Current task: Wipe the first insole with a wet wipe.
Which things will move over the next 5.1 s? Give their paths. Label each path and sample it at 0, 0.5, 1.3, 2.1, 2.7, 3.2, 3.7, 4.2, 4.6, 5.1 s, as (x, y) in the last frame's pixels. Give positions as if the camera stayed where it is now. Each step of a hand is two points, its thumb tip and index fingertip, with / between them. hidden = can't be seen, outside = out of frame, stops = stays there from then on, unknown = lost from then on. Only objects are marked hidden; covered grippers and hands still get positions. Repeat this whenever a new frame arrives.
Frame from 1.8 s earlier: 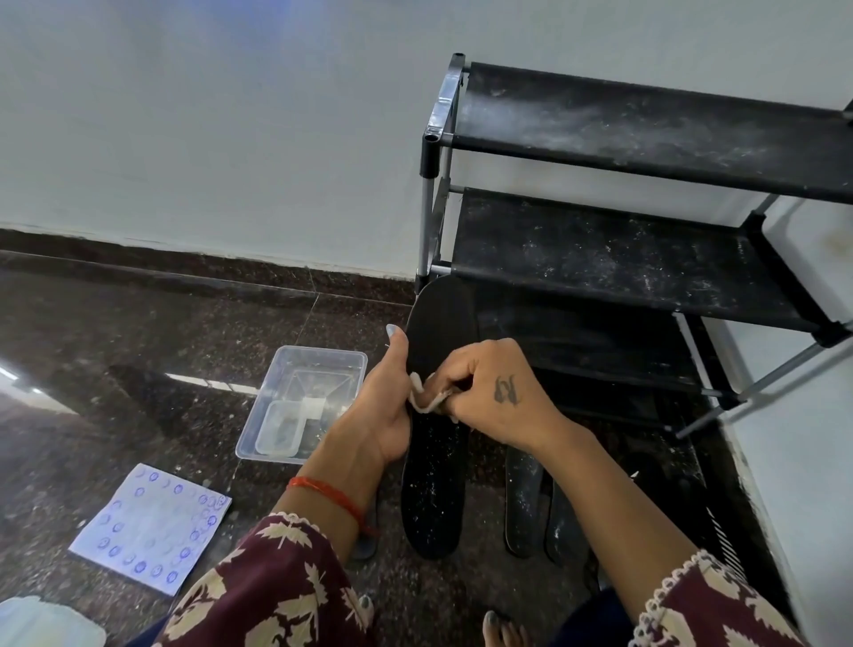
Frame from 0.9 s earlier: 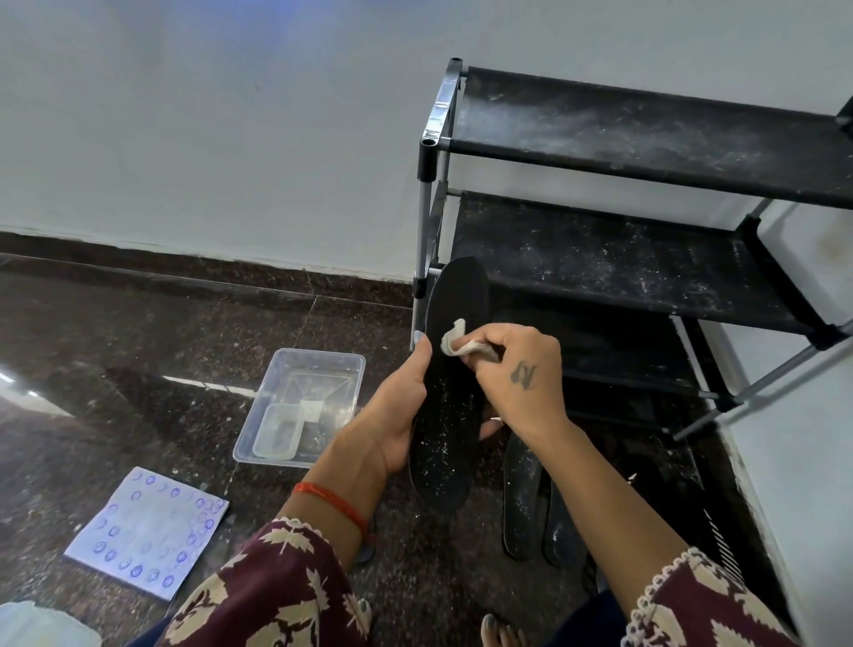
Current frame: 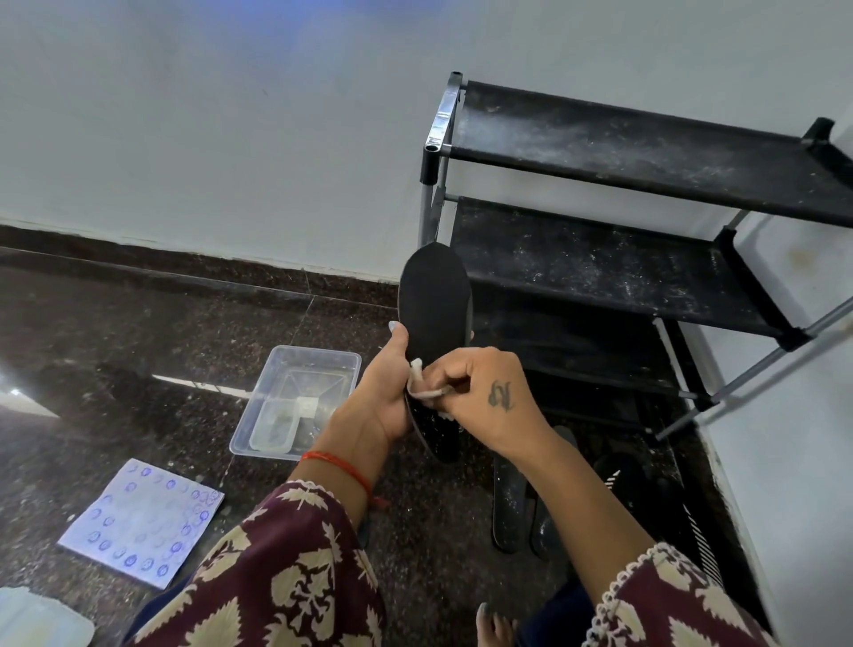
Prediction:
white wet wipe: (424, 386) (424, 388) (417, 388) (412, 391) (417, 390) (452, 365) (431, 397) (425, 411) (451, 368) (438, 433)
right hand: (420, 392)/(415, 393) (418, 400)/(412, 385) (427, 396)/(410, 388) (417, 410)/(405, 406) (423, 400)/(414, 369) (461, 368)/(448, 369) (431, 422)/(435, 414) (427, 419)/(408, 400) (463, 373)/(439, 355) (462, 418)/(430, 428)

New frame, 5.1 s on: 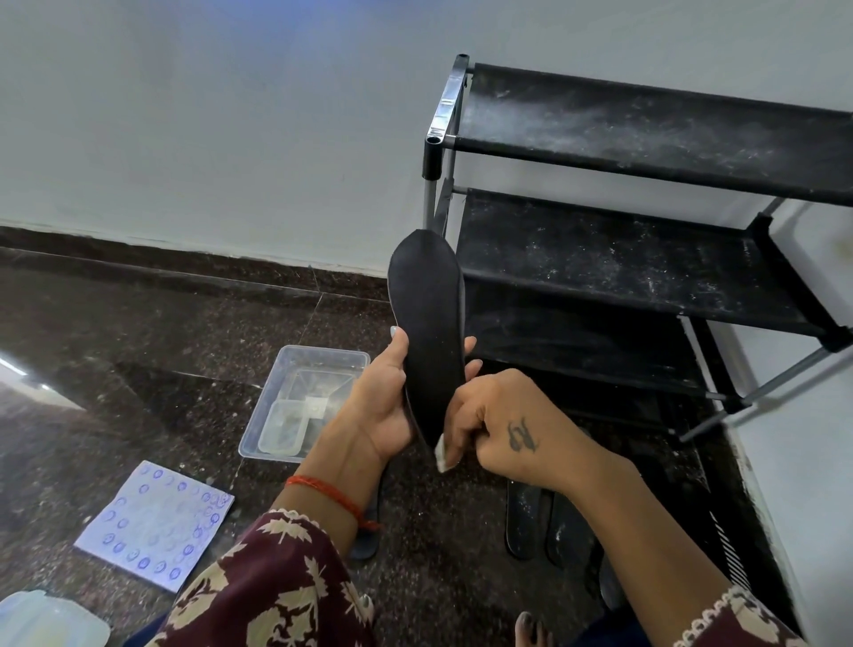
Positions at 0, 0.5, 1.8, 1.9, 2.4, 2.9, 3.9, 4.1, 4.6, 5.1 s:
black insole: (432, 347) (437, 348) (451, 357) (453, 360) (454, 360) (462, 362) (448, 389) (454, 395) (453, 402) (468, 408)
white wet wipe: (443, 452) (429, 423) (444, 365) (464, 353) (440, 361) (512, 333) (447, 348) (458, 344) (441, 350) (514, 319)
left hand: (402, 324)/(463, 339) (410, 317)/(470, 331) (428, 329)/(474, 362) (431, 330)/(485, 349) (426, 327)/(468, 362) (429, 324)/(483, 343) (414, 308)/(495, 343) (422, 322)/(492, 352) (421, 322)/(480, 344) (438, 324)/(495, 337)
right hand: (468, 436)/(433, 448) (430, 431)/(409, 413) (445, 361)/(436, 367) (464, 353)/(461, 364) (438, 370)/(427, 359) (509, 330)/(510, 311) (450, 352)/(440, 330) (466, 350)/(446, 328) (447, 357)/(431, 345) (515, 326)/(505, 301)

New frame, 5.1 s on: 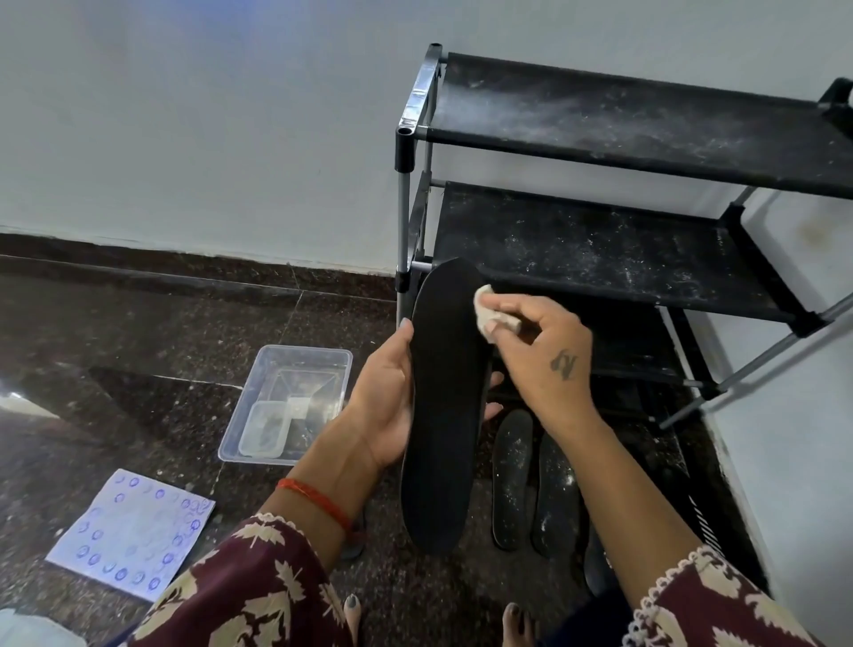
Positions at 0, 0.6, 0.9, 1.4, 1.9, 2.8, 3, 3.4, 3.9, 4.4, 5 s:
black insole: (446, 404) (440, 409) (427, 399) (424, 399) (432, 409) (435, 408) (437, 413) (438, 424) (438, 428) stops
white wet wipe: (490, 313) (501, 319) (475, 323) (447, 383) (440, 357) (503, 321) (462, 343) (506, 313) (488, 366) (494, 344) (491, 345)
left hand: (414, 320)/(473, 332) (409, 324)/(474, 350) (394, 316)/(456, 328) (387, 321)/(445, 333) (393, 309)/(452, 320) (392, 317)/(450, 334) (395, 314)/(447, 321) (410, 320)/(445, 339) (418, 323)/(447, 320) (422, 323)/(447, 317) (428, 328)/(452, 321)
right hand: (492, 320)/(481, 295) (508, 327)/(497, 304) (472, 329)/(467, 308) (452, 386)/(435, 375) (449, 364)/(423, 342) (507, 331)/(497, 304) (467, 352)/(448, 322) (511, 320)/(506, 287) (490, 347)/(486, 353) (497, 339)/(492, 334) (495, 332)/(491, 342)

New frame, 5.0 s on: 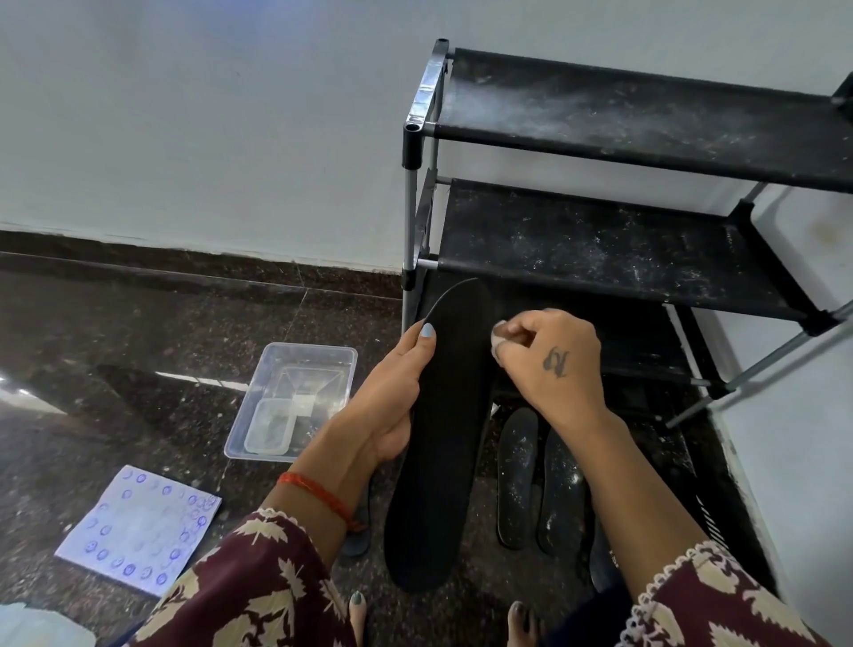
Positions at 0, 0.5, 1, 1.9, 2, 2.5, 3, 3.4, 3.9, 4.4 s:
black insole: (444, 432) (442, 428) (438, 426) (425, 417) (426, 416) (429, 418) (433, 419) (425, 421) (434, 452) (418, 449)
white wet wipe: (498, 343) (498, 351) (500, 363) (488, 394) (478, 391) (461, 411) (474, 355) (495, 348) (451, 377) (424, 412)
left hand: (436, 326)/(460, 319) (424, 322)/(443, 314) (420, 322)/(443, 311) (391, 320)/(418, 313) (392, 320)/(419, 311) (392, 318)/(418, 310) (405, 319)/(433, 312) (394, 322)/(420, 316) (398, 356)/(417, 363) (391, 415)/(393, 420)
right hand: (503, 330)/(499, 340) (508, 334)/(501, 348) (510, 356)/(489, 344) (497, 391)/(473, 382) (487, 389)/(462, 377) (474, 407)/(443, 409) (483, 350)/(465, 348) (501, 346)/(483, 333) (452, 371)/(446, 366) (426, 409)/(421, 406)

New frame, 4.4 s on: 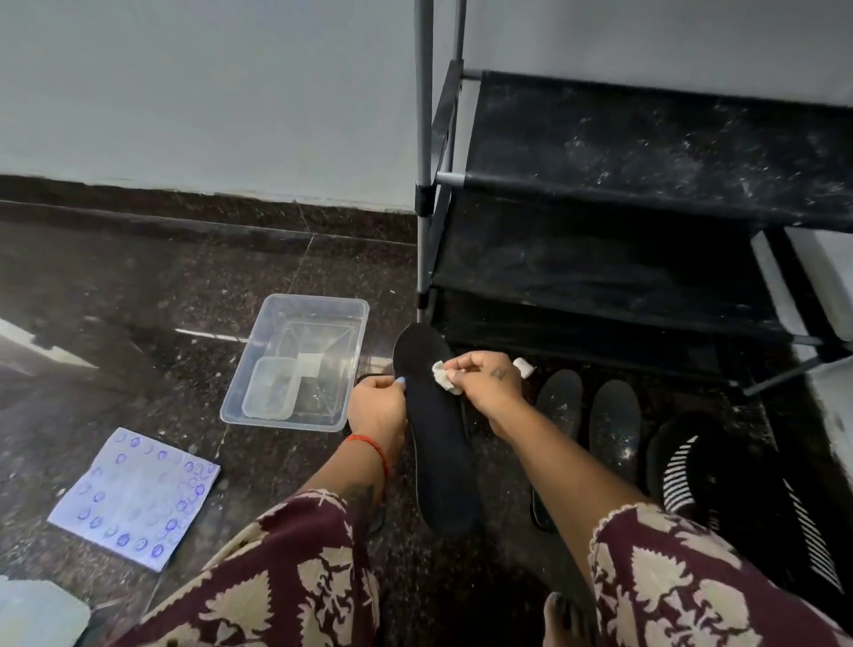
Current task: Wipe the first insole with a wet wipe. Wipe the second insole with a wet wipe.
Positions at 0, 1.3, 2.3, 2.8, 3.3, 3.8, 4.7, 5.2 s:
black insole: (437, 427) (441, 410) (457, 420) stops
white wet wipe: (446, 376) (455, 395) (573, 455) (634, 412) (724, 428) (827, 333) (677, 330) (776, 282)
dark insole with white specks: (556, 434) (556, 434) (556, 453) (619, 433) (698, 478) (633, 449) (660, 502) (647, 494)
left hand: (405, 379)/(408, 385) (435, 388)/(433, 389) (541, 449)/(535, 444) (594, 432)/(599, 429) (600, 337)/(744, 408) (629, 293)/(735, 317) (641, 328)/(779, 381) (613, 301)/(769, 388)
right hand: (448, 372)/(442, 369) (459, 392)/(452, 389) (574, 458)/(584, 452) (626, 395)/(634, 413) (718, 409)/(703, 430) (821, 303)/(840, 345) (689, 334)/(659, 304) (786, 297)/(784, 254)

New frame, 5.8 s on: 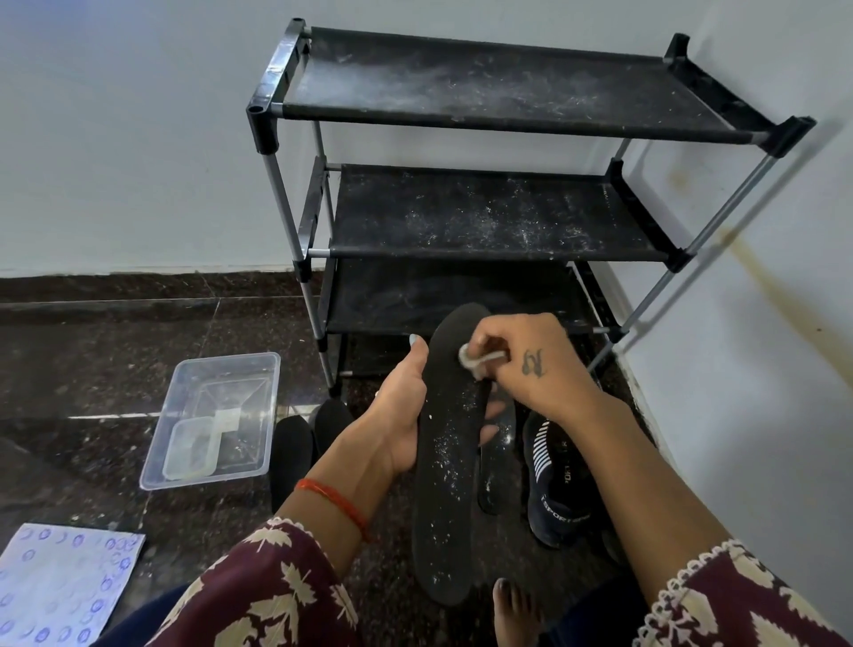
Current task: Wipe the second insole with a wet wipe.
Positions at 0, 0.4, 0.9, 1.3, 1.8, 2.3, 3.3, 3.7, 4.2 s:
white wet wipe: (476, 359) (467, 324) (493, 320) (480, 372) (451, 332) (479, 322) (482, 350) (452, 352) (464, 342)
dark insole with white specks: (449, 452) (446, 458) (451, 454) (444, 450) (441, 455) (442, 452) (438, 443) (440, 437) (441, 434)
left hand: (420, 332)/(492, 378) (421, 332)/(493, 374) (432, 331)/(491, 377) (421, 331)/(484, 372) (425, 332)/(488, 374) (423, 330)/(490, 378) (409, 322)/(485, 371) (405, 322)/(488, 367) (402, 323)/(478, 363)
right hand: (480, 362)/(465, 355) (464, 338)/(458, 313) (488, 335)/(481, 310) (496, 364)/(468, 367) (464, 344)/(443, 322) (483, 335)/(473, 312) (510, 341)/(475, 339) (463, 362)/(445, 345) (467, 351)/(459, 337)

